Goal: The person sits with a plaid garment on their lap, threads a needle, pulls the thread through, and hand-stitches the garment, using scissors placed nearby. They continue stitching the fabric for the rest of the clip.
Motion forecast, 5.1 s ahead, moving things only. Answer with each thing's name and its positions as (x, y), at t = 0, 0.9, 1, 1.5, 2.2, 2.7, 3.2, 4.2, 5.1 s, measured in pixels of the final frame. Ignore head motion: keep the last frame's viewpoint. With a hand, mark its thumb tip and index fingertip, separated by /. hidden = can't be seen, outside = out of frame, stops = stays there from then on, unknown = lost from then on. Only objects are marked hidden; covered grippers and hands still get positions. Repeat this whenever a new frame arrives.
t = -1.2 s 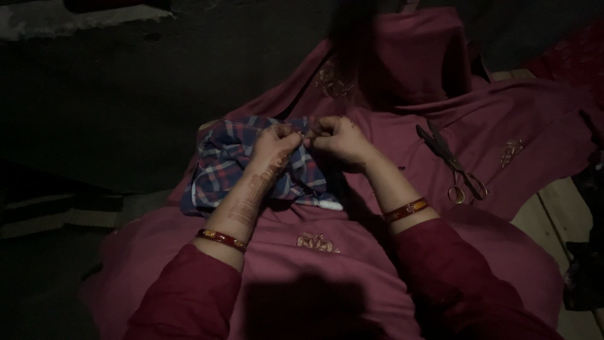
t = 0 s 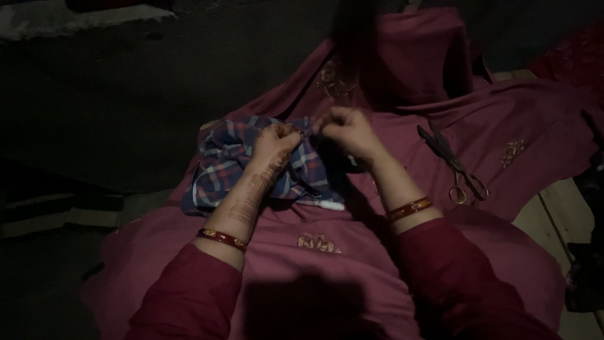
sewing needle with thread: (316, 127) (372, 101) (357, 111) (311, 134) (312, 135) (312, 139) (312, 138) (317, 131) (319, 137)
left hand: (299, 134)/(295, 131) (298, 134)/(292, 130) (299, 134)/(292, 131) (300, 132)/(295, 129) (308, 144)/(304, 136) (306, 141)/(301, 134) (307, 139)/(302, 136) (310, 140)/(309, 137) (311, 140)/(309, 136)
right hand: (329, 133)/(321, 127) (373, 93)/(387, 87) (357, 107)/(368, 93) (320, 136)/(315, 133) (318, 130)/(313, 135) (317, 141)/(315, 140) (318, 138)/(317, 135) (320, 129)/(317, 123) (324, 137)/(321, 132)

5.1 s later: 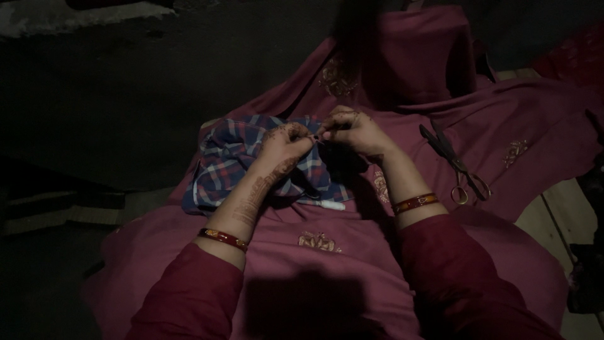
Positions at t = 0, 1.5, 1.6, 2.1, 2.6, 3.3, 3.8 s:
sewing needle with thread: (320, 136) (317, 129) (317, 129) (314, 128) stops
left hand: (312, 139)/(311, 135) (309, 129)/(307, 129) (309, 128)/(307, 127) (306, 125)/(305, 124) (305, 127)/(306, 125) (303, 124)/(304, 123) (301, 124)/(303, 124)
right hand: (325, 136)/(322, 131) (323, 133)/(319, 126) (323, 133)/(319, 125) (321, 135)/(317, 123) (330, 128)/(321, 117) (327, 127)/(316, 119) (323, 128)/(313, 120)

